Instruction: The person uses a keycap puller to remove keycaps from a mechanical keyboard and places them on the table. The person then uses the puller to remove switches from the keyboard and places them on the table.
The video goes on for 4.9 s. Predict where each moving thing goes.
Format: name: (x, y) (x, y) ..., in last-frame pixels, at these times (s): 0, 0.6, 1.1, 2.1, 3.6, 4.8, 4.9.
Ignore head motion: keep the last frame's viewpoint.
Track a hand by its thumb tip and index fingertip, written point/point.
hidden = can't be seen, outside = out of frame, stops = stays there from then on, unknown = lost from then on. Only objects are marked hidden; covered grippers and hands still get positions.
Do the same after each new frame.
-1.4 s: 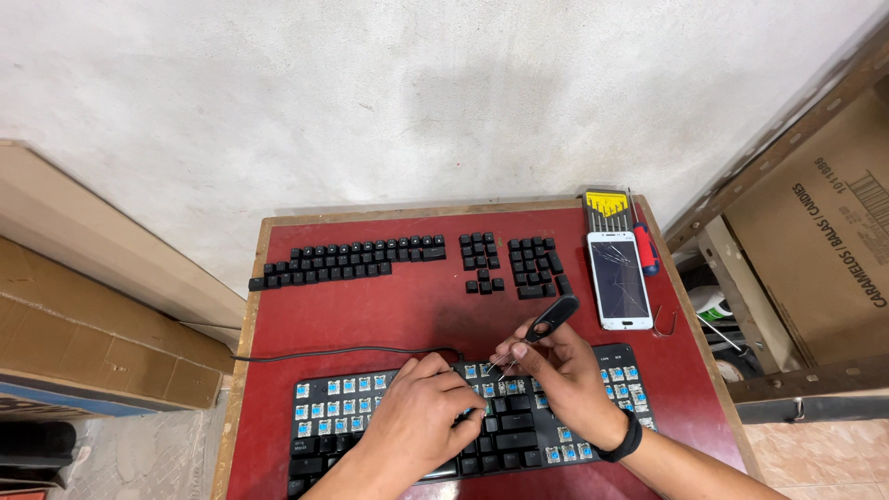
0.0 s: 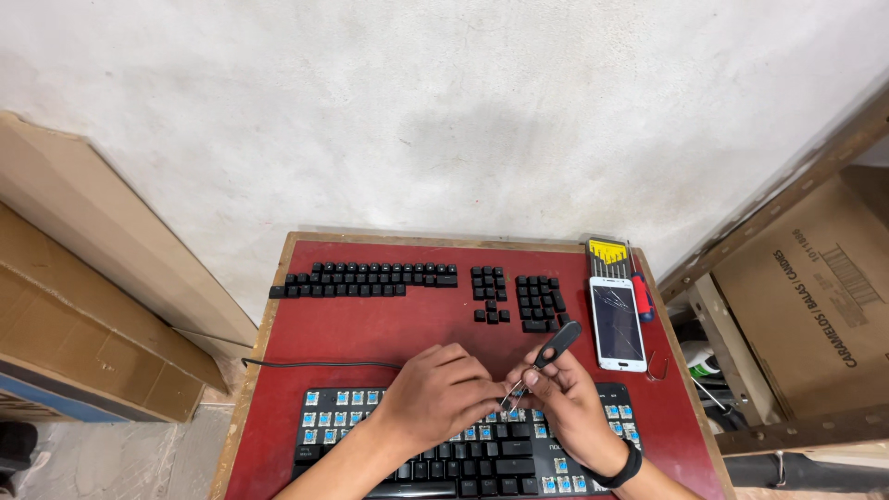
black wire keycap puller: (549, 354) (549, 350) (543, 352) (539, 354) (514, 407) (557, 393) (567, 387)
black keycap: (507, 403) (453, 356) (409, 321) hidden (412, 289) stops
left hand: (503, 399)/(501, 390) (453, 364)/(450, 352) (403, 323)/(399, 326) (398, 288)/(398, 299) (486, 409)/(488, 403) (502, 424)/(492, 411) (500, 423)/(486, 419)
right hand: (527, 373)/(526, 363) (535, 364)/(532, 361) (527, 367)/(521, 360) (522, 367)/(515, 363) (506, 420)/(495, 419) (538, 402)/(538, 400) (547, 397)/(551, 390)

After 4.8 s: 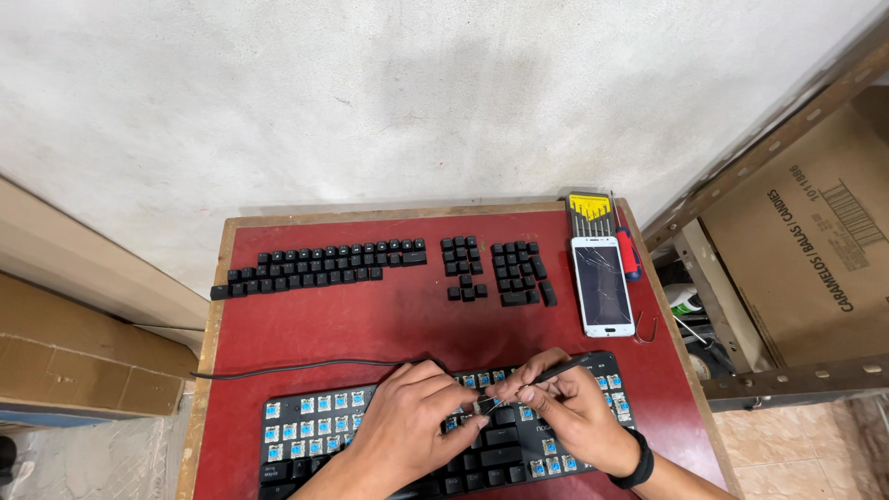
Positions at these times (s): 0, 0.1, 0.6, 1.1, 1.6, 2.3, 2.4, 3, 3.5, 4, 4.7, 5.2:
black wire keycap puller: (542, 378) (552, 370) (548, 357) (550, 355) (547, 358) (547, 359) (547, 360) (543, 355) (538, 360) (544, 352) stops
black keycap: (486, 404) (494, 400) (496, 388) (490, 390) (491, 388) (495, 390) (496, 391) (500, 402) (498, 416) (489, 402) (395, 303) (395, 313)
left hand: (485, 416)/(473, 402) (482, 416)/(467, 412) (481, 428)/(485, 415) (487, 420)/(481, 420) (484, 417)/(476, 417) (484, 417)/(472, 414) (485, 418)/(471, 417) (496, 390)/(485, 400) (488, 406)/(480, 404) (477, 391)/(473, 396) (389, 308)/(384, 301) (389, 313)/(393, 303)
right hand: (522, 390)/(521, 387) (532, 383)/(535, 374) (532, 371)/(534, 361) (533, 370)/(531, 359) (532, 372)/(531, 362) (530, 373)/(529, 364) (530, 375)/(529, 365) (528, 374)/(524, 361) (522, 387)/(518, 372) (533, 370)/(527, 355) stops

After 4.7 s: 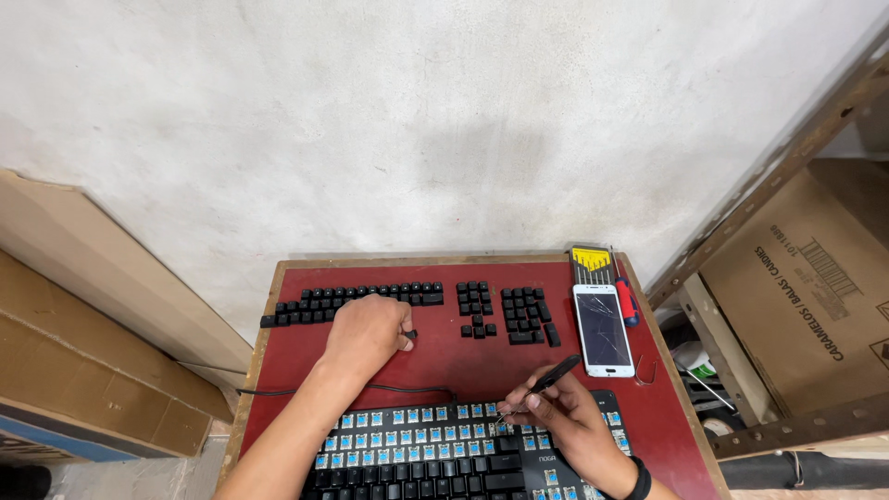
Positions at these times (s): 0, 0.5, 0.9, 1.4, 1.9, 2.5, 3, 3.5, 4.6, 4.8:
black wire keycap puller: (543, 383) (545, 382) (544, 380) (543, 379) (547, 378) (524, 412) (515, 436) (517, 426) (511, 428) (512, 433)
black keycap: (411, 335) (411, 343) (413, 314) (409, 310) stops
left hand: (406, 344)/(402, 337) (406, 347)/(410, 338) (406, 313)/(404, 321) (407, 308)/(403, 315) (481, 412)/(476, 408) (487, 435)/(489, 427) (482, 435)/(483, 426) (482, 434)/(486, 427) (497, 454)/(484, 436) (498, 458)/(484, 438)
right hand: (531, 397)/(527, 389) (532, 396)/(526, 388) (530, 396)/(525, 387) (530, 396)/(524, 386) (535, 396)/(526, 362) (511, 427)/(510, 421) (513, 434)/(497, 435) (512, 429)/(498, 434) (515, 445)/(519, 424) (518, 449)/(522, 426)

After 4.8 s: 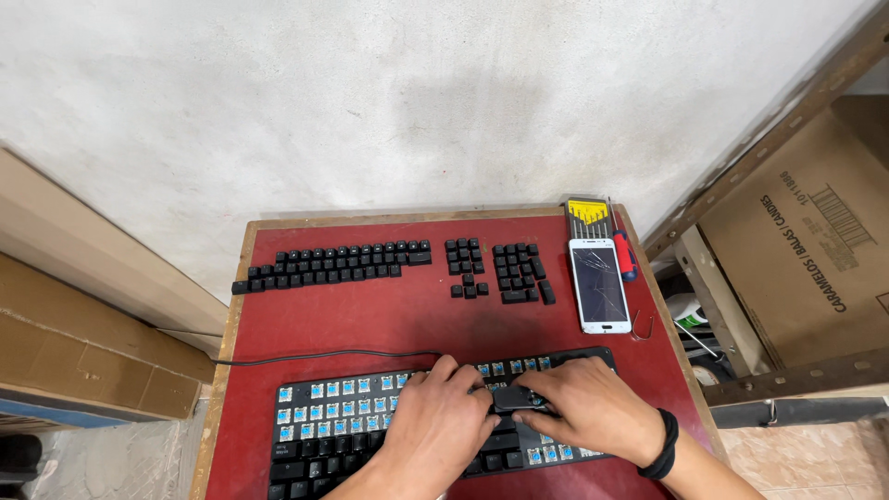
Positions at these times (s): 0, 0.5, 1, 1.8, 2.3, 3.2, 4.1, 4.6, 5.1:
black wire keycap puller: (511, 399) (508, 406) (515, 392) (537, 375) (547, 376) (573, 344) (568, 346) stops
left hand: (496, 423)/(482, 404) (487, 422)/(474, 402) (495, 402)/(488, 388) (490, 393)/(515, 375) (500, 398)/(522, 380) (503, 406)/(499, 404) (479, 407)/(481, 413) (488, 402)/(486, 405) (486, 409)/(486, 408)
right hand: (518, 414)/(521, 391) (522, 422)/(521, 395) (526, 405)/(515, 383) (498, 409)/(512, 384) (510, 401)/(528, 399) (529, 361)/(535, 345) (524, 365)/(531, 350) stops

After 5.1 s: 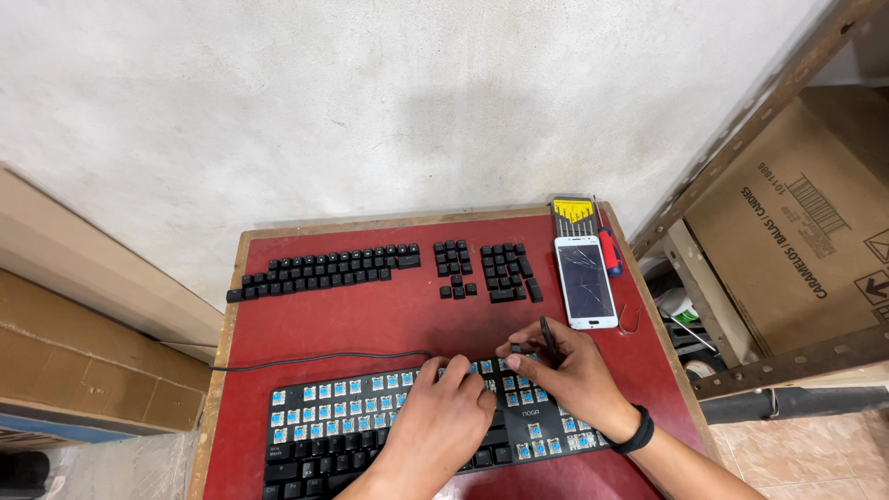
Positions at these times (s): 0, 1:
left hand: (474, 404)/(474, 404) (497, 403)/(474, 370)

